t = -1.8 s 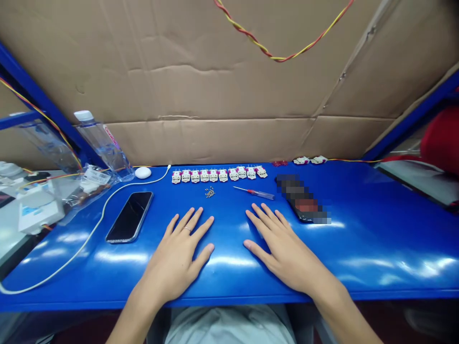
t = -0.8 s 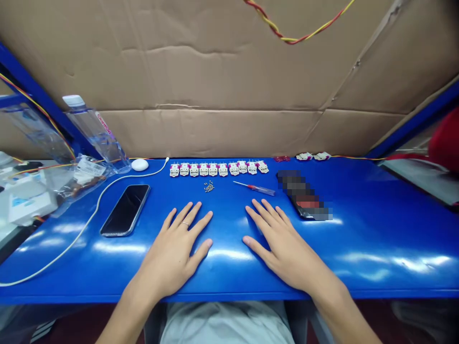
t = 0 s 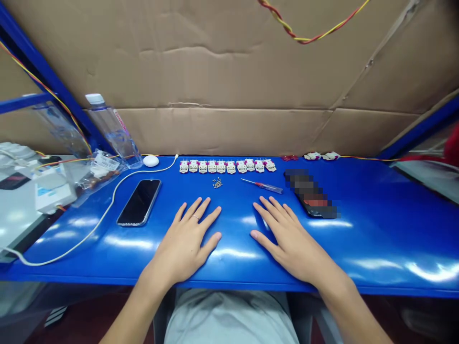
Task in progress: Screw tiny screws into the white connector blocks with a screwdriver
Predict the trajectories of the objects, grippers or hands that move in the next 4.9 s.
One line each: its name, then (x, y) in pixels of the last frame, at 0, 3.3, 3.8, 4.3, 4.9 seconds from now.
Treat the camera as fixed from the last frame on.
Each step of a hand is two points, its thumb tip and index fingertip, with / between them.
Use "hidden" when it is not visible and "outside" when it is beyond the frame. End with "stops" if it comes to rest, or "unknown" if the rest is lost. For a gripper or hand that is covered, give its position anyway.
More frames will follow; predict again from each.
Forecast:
left hand: (219, 234)/(222, 210) (220, 207)/(216, 209) (217, 206)/(218, 206) (214, 201)/(215, 205) (213, 195)/(215, 196)

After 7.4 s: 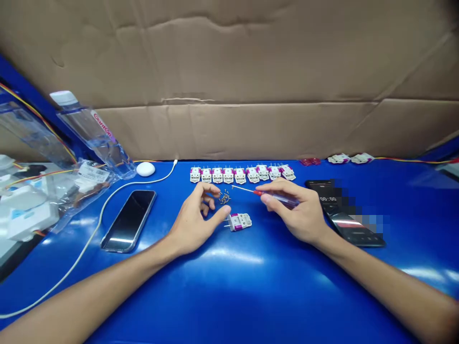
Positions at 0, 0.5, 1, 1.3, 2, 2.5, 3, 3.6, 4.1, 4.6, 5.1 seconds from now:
small screwdriver with translucent purple and red handle: (267, 195) (262, 208) (266, 211) (269, 212) (275, 203) (273, 204) (271, 200) (267, 204) (260, 209) (262, 209) (262, 204)
white and magenta connector block: (240, 222) (240, 222) (240, 222) (240, 222) (243, 222) (242, 221) (246, 229) stops
tiny metal screw: (232, 186) (227, 202) (231, 209) (232, 211) hidden hidden hidden hidden hidden hidden hidden
left hand: (228, 208)/(219, 198) (230, 206)/(230, 206) (230, 212)/(235, 211) (229, 213)/(235, 211) (238, 220)/(244, 218) (243, 225)/(245, 211) (243, 237)/(246, 223) stops
right hand: (258, 196)/(254, 193) (255, 210)/(249, 208) (259, 212)/(251, 211) (261, 211)/(253, 207) (261, 209)/(274, 185) (261, 212)/(277, 177) (259, 207)/(267, 168) (256, 213)/(262, 177) (257, 220)/(258, 184) (255, 219)/(261, 187) (255, 216)/(259, 183)

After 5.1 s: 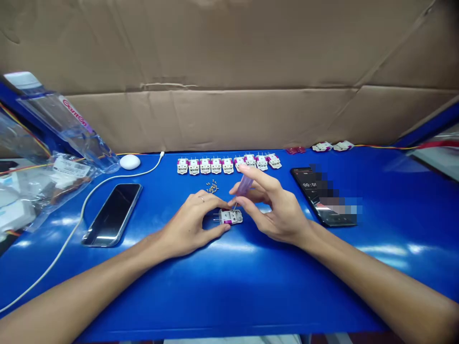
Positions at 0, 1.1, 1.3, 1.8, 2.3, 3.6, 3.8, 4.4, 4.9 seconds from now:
small screwdriver with translucent purple and red handle: (242, 189) (239, 194) (240, 189) (243, 192) (240, 192) (239, 194) (236, 190) (237, 192) (236, 199)
right hand: (238, 203)/(238, 168) (235, 205)/(234, 173) (239, 201)/(234, 168) (237, 204)/(237, 168) (238, 202)/(232, 170) (236, 204)/(235, 171) (235, 205)/(234, 169) (237, 206)/(236, 175) (236, 208)/(233, 180)

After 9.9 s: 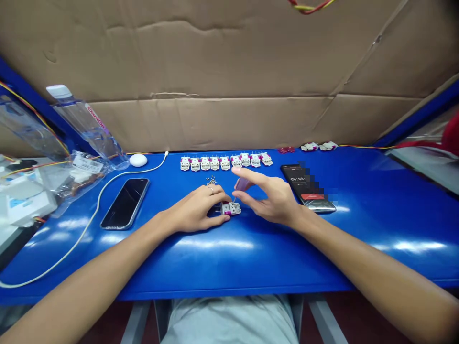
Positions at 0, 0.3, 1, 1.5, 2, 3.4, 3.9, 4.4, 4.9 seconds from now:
left hand: (230, 218)/(231, 206) (229, 218)/(230, 207) (229, 219)/(229, 205) (229, 217)/(223, 207) (229, 217)/(224, 207) (224, 218)/(216, 209) stops
right hand: (237, 194)/(230, 167) (237, 193)/(230, 165) (236, 194)/(228, 169) (237, 194)/(231, 167) (238, 192)/(229, 167) (241, 182)/(241, 170) (232, 187)/(227, 185) stops

